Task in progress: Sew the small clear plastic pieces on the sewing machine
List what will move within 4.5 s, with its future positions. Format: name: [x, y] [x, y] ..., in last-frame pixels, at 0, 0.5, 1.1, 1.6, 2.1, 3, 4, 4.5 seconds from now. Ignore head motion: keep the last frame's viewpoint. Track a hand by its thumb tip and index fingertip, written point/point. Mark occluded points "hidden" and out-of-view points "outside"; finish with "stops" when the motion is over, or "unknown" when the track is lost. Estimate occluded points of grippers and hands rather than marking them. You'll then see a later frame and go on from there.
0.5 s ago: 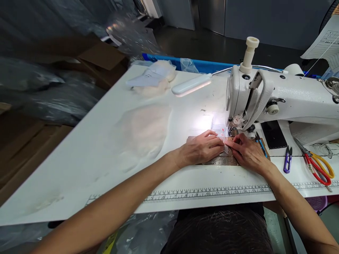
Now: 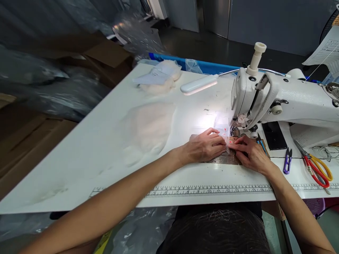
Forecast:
left hand: [224, 147]/[223, 149] [224, 145]/[222, 143] [225, 144]/[226, 140] [226, 145]/[228, 137] [224, 143]/[228, 135] [226, 143]/[225, 144] [225, 147]/[225, 148] [224, 148]/[225, 149]

